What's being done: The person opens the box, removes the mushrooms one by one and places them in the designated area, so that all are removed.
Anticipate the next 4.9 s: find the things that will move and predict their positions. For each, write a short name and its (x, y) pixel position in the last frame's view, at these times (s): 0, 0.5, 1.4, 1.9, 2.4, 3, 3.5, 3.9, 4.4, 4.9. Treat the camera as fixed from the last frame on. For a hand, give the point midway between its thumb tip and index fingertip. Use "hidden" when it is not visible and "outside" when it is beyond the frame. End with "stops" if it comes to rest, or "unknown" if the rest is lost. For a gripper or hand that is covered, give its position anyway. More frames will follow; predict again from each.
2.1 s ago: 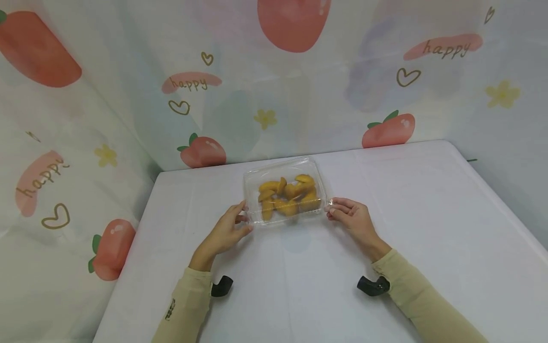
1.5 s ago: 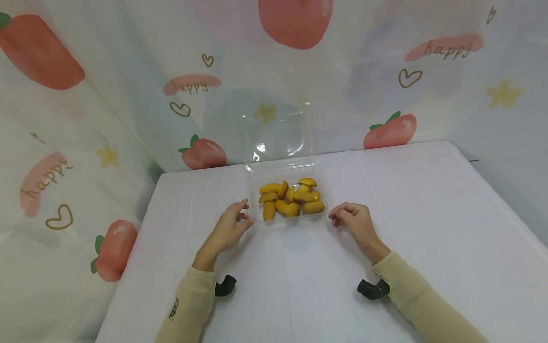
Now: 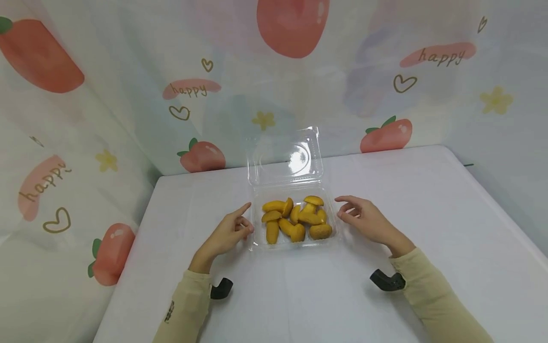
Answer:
yellow mushroom: (311, 217) (311, 217) (311, 217) (308, 217) (308, 218) (307, 207) (313, 197) (322, 187) (339, 176) (350, 181)
right hand: (345, 207) (320, 206) (311, 213) (312, 214) (310, 213) (311, 206) (318, 195) (328, 186) (345, 176) (356, 179)

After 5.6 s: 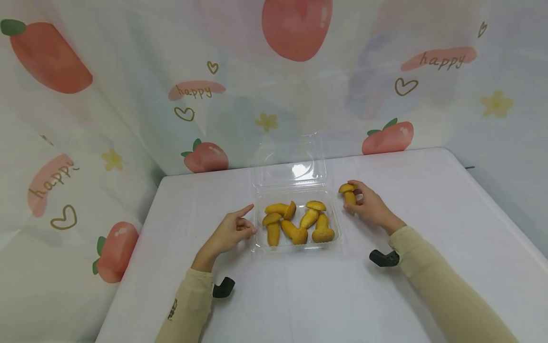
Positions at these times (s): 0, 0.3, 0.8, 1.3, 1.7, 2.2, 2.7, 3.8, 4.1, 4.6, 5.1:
right hand: (354, 194) (353, 195) (354, 195) (354, 196) (358, 193) (364, 180) (349, 180) (288, 218) (286, 220) (282, 219) (280, 224)

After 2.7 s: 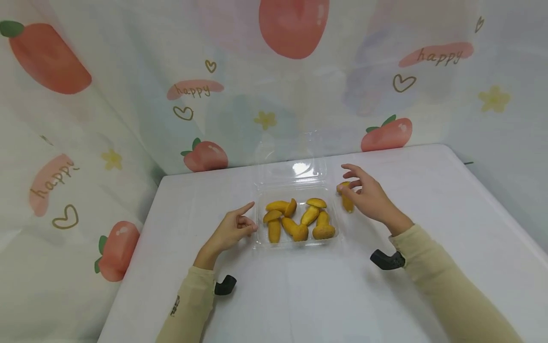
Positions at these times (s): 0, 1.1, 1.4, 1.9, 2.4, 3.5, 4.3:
right hand: (348, 177) (287, 215) (285, 217) (282, 217) (280, 222) (280, 220) (283, 207)

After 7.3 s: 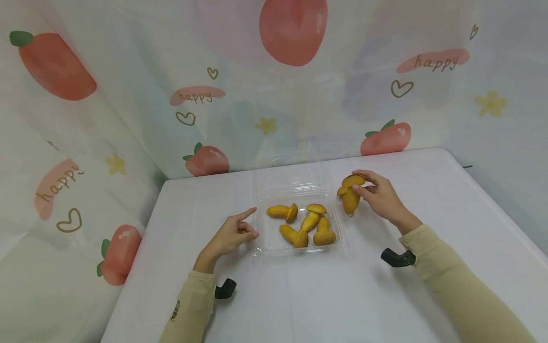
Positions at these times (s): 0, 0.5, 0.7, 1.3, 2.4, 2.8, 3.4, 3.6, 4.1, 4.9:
yellow mushroom: (353, 190) (362, 191) (365, 193) (368, 197) stops
right hand: (361, 179) (372, 179) (374, 180) (376, 185) (382, 183) (387, 179) (373, 177) (364, 181) (337, 195) (310, 219)

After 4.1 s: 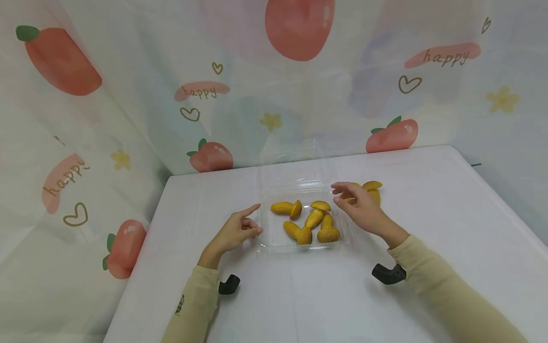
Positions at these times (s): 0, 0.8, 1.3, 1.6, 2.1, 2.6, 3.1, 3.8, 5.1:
yellow mushroom: (298, 232) (298, 232) (298, 232) (298, 232) (299, 232) (300, 229) (302, 224) (305, 228) (314, 204)
right hand: (342, 193) (314, 217) (312, 227) (312, 231) (312, 233) (313, 237) (313, 222) (310, 225) (324, 201)

